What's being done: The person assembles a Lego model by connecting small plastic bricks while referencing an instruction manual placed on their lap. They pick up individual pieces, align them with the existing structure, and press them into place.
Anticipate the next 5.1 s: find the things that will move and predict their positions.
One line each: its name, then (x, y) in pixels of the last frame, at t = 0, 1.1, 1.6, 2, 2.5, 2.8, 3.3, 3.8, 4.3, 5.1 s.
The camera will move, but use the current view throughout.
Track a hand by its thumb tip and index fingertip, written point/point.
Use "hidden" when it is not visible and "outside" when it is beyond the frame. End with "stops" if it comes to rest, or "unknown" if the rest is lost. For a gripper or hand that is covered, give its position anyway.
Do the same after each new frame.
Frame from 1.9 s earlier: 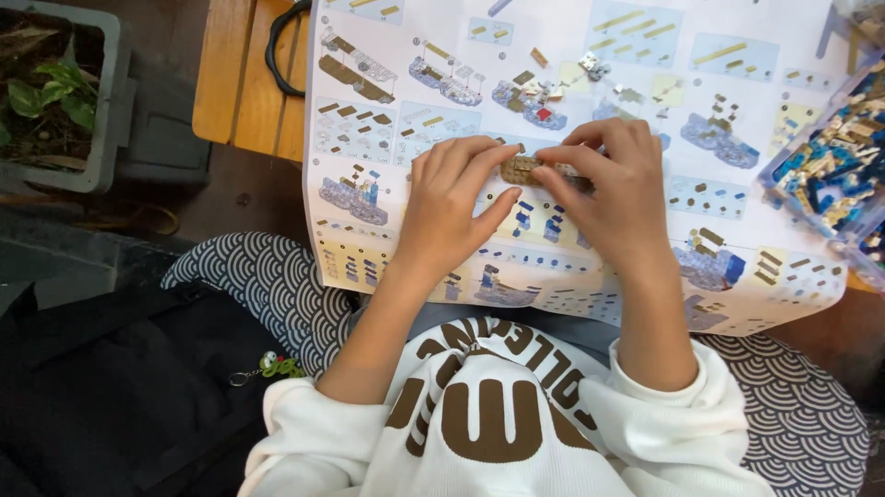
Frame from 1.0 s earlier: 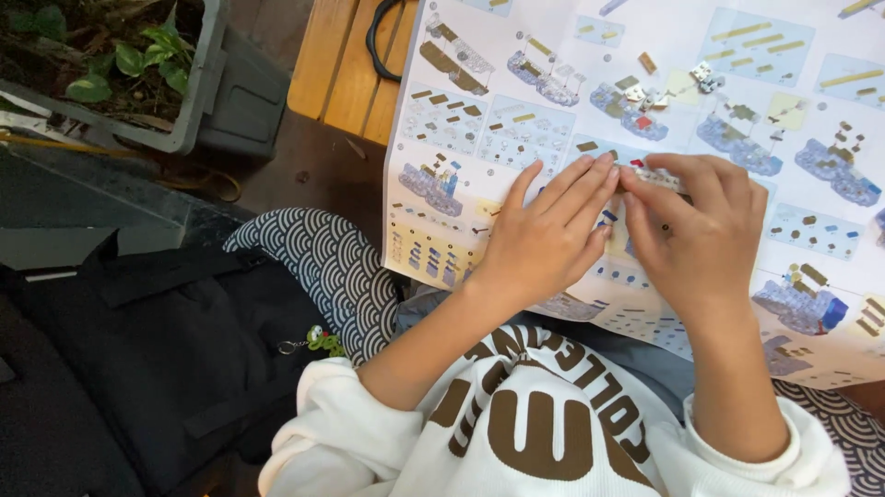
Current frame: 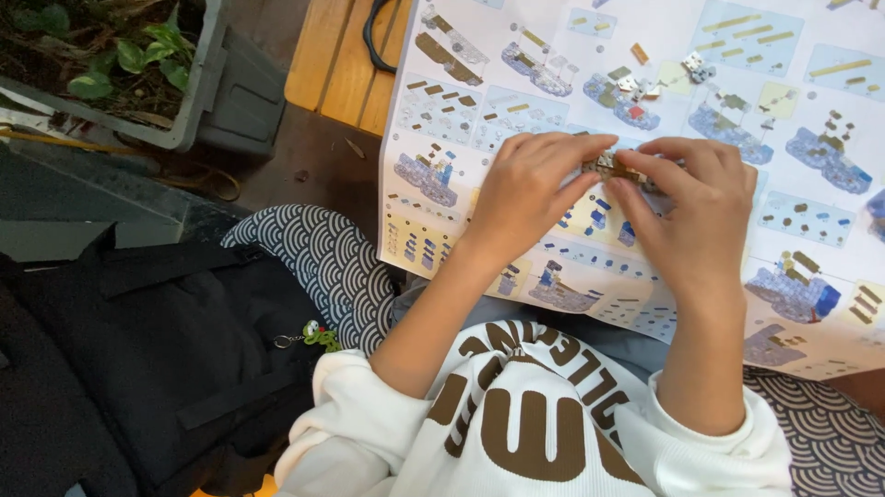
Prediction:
brown Lego boat hull model: (622, 170) (619, 170) (610, 169) (611, 168) (633, 172) (633, 172) (624, 170) (627, 167) (633, 174) (639, 179)
left hand: (597, 177)/(612, 142) (595, 178)/(608, 140) (595, 176)/(610, 141) (594, 176)/(608, 141) (599, 178)/(609, 140) (599, 176)/(610, 145) (595, 176)/(609, 142) (624, 167)/(630, 117) (624, 173)/(632, 160) (623, 51)/(628, 59)
right hand: (614, 175)/(620, 160) (615, 175)/(616, 163) (618, 173)/(611, 161) (621, 172)/(609, 160) (622, 177)/(632, 159) (622, 177)/(630, 159) (623, 177)/(630, 153) (630, 175)/(636, 154) (635, 169)/(638, 167) (644, 160)/(640, 151)

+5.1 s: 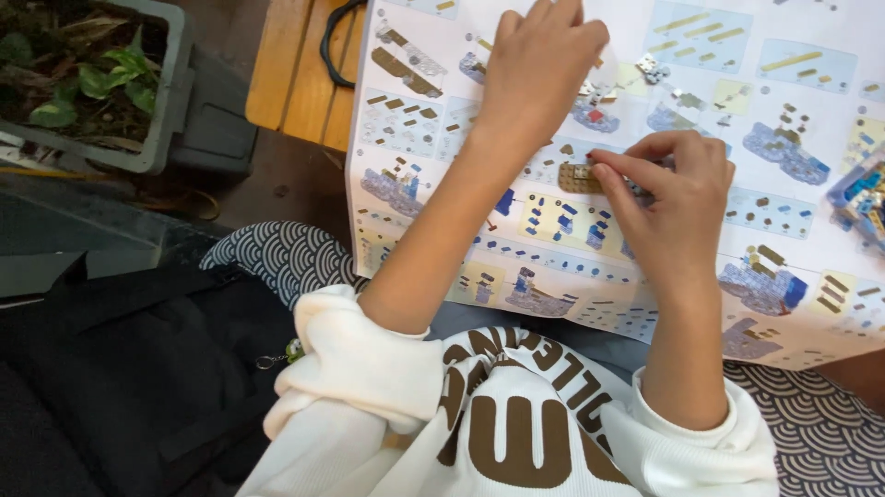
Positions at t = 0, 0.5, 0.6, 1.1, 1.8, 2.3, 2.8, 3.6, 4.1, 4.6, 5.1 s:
brown Lego boat hull model: (597, 179) (594, 180) (592, 180) (594, 180) (591, 182) (591, 175) (600, 182) (596, 173) (607, 199) (602, 196) (629, 220)
small tan Lego plate: (597, 61) (542, 84) (522, 106) (541, 146) (543, 147) hidden hidden hidden hidden hidden hidden
left hand: (575, 54)/(579, 61) (537, 91)/(545, 87) (519, 112)/(519, 112) (541, 160)/(531, 161) (539, 169)/(543, 152) (557, 182)/(574, 134) (570, 183)/(597, 148) (566, 188)/(582, 145) (580, 176)/(594, 171) (585, 189)/(589, 184) (607, 209)/(615, 194)
right hand: (601, 161)/(595, 153) (600, 167)/(595, 157) (599, 168)/(594, 156) (596, 171)/(589, 158) (575, 187)/(583, 163) (583, 180)/(594, 153) (589, 188)/(613, 164) (588, 187)/(597, 162) (626, 175)/(617, 170) (608, 192)/(619, 182) (620, 212)/(645, 203)

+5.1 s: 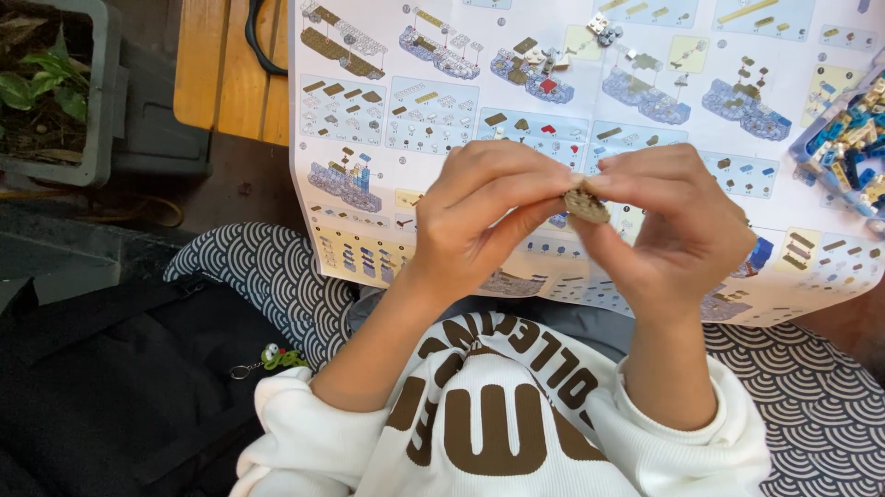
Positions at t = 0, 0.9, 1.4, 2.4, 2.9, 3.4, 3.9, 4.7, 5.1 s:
brown Lego boat hull model: (585, 204) (552, 190) (556, 198) (553, 149) (537, 148) (544, 150) stops
small tan Lego plate: hidden (495, 141) (495, 141) (493, 143) (491, 151) (515, 142) (515, 145) (494, 140) (496, 138)
left hand: (560, 194)/(566, 179) (530, 189)/(538, 175) (535, 204)/(544, 175) (484, 153)/(489, 135) (489, 161)/(488, 140) (514, 153)/(513, 132) (514, 154)/(513, 137) (496, 149)/(492, 134) (495, 148)/(493, 132)
right hand: (577, 194)/(601, 184) (547, 184)/(564, 174) (542, 193)/(558, 184) (570, 160)/(575, 123) (556, 155)/(551, 129) (554, 154)/(548, 132) (554, 156)/(548, 132) (557, 157)/(551, 130) (556, 157)/(553, 125)

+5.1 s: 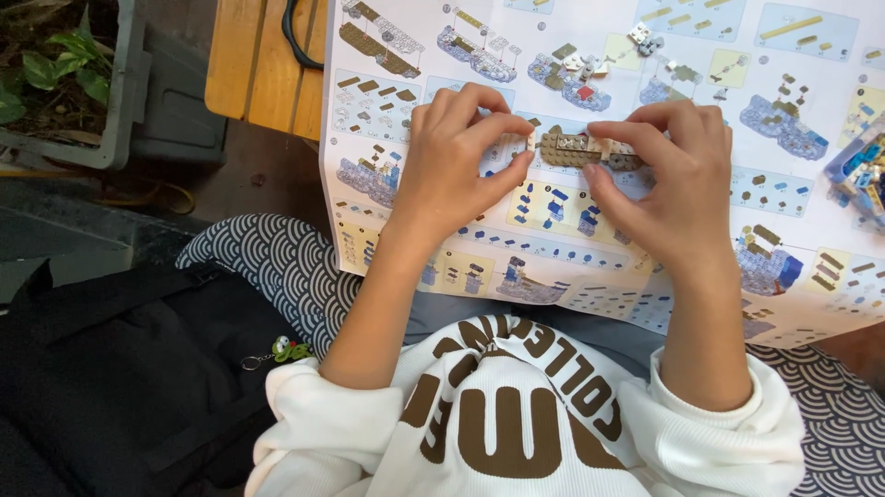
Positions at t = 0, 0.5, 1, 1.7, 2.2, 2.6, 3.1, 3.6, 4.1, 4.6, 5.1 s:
small grey round Lego piece: hidden hidden (644, 52) (639, 62) (580, 149) (566, 163) (569, 163) (557, 157) stops
left hand: (529, 150)/(529, 134) (528, 151)/(531, 130) (525, 147)/(527, 130) (526, 147)/(527, 130) (526, 147)/(528, 129) (525, 143)/(527, 125) (520, 133)/(526, 124) (548, 167)/(549, 135) (550, 161)/(551, 128) stops
right hand: (590, 161)/(590, 129) (676, 97)/(675, 87) (650, 48)/(656, 35) (647, 49)/(656, 52) (575, 149)/(591, 151) (574, 161)/(578, 165) (578, 159)/(580, 165) (568, 150)/(568, 149) (577, 152)/(587, 140) (571, 150)/(572, 144) (576, 148)/(576, 145)

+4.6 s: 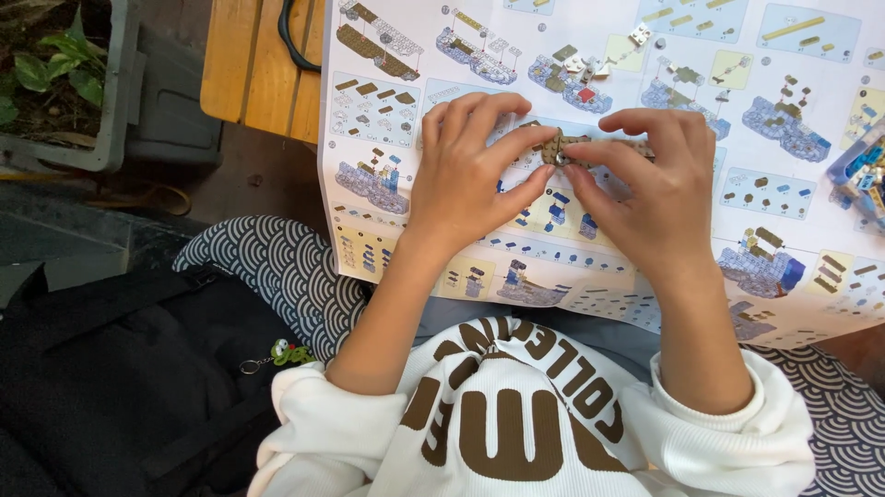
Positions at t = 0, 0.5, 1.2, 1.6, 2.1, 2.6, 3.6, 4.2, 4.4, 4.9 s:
brown Lego boat hull model: (588, 149) (587, 152) (587, 150) (584, 149) (585, 150) (575, 151) (578, 149) (579, 155) (585, 155) (575, 163)
left hand: (548, 163)/(550, 137) (548, 162)/(550, 137) (554, 157)/(550, 142) (554, 156)/(550, 141) (553, 159)/(549, 144) (554, 159)/(550, 142) (561, 157)/(543, 145) (538, 144)/(544, 149) (554, 154)/(542, 141) (557, 173)/(550, 153)
right hand: (571, 155)/(572, 149) (576, 153)/(576, 151) (573, 153)/(576, 153) (570, 153)/(575, 158) (568, 155)/(575, 160) (569, 154)/(578, 155) (562, 156)/(579, 174) (565, 160)/(580, 175) (571, 171)/(576, 162) (562, 164)/(588, 146)

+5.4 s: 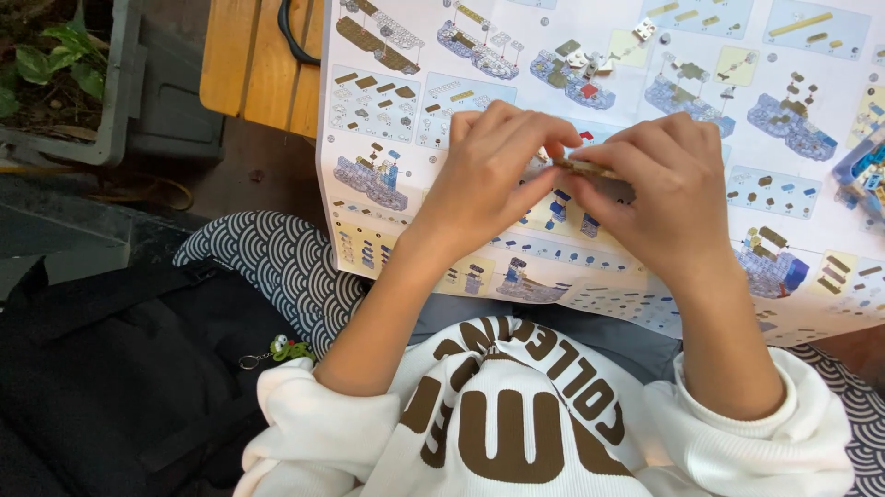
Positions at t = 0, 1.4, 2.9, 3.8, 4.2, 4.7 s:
left hand: (560, 168)/(570, 152) (514, 130)/(507, 122) (554, 169)/(554, 144) (555, 164)/(547, 158) (556, 150)/(550, 154) (555, 153)/(550, 155)
right hand: (562, 170)/(581, 162) (563, 174)/(585, 132) (578, 165)/(580, 143) stops

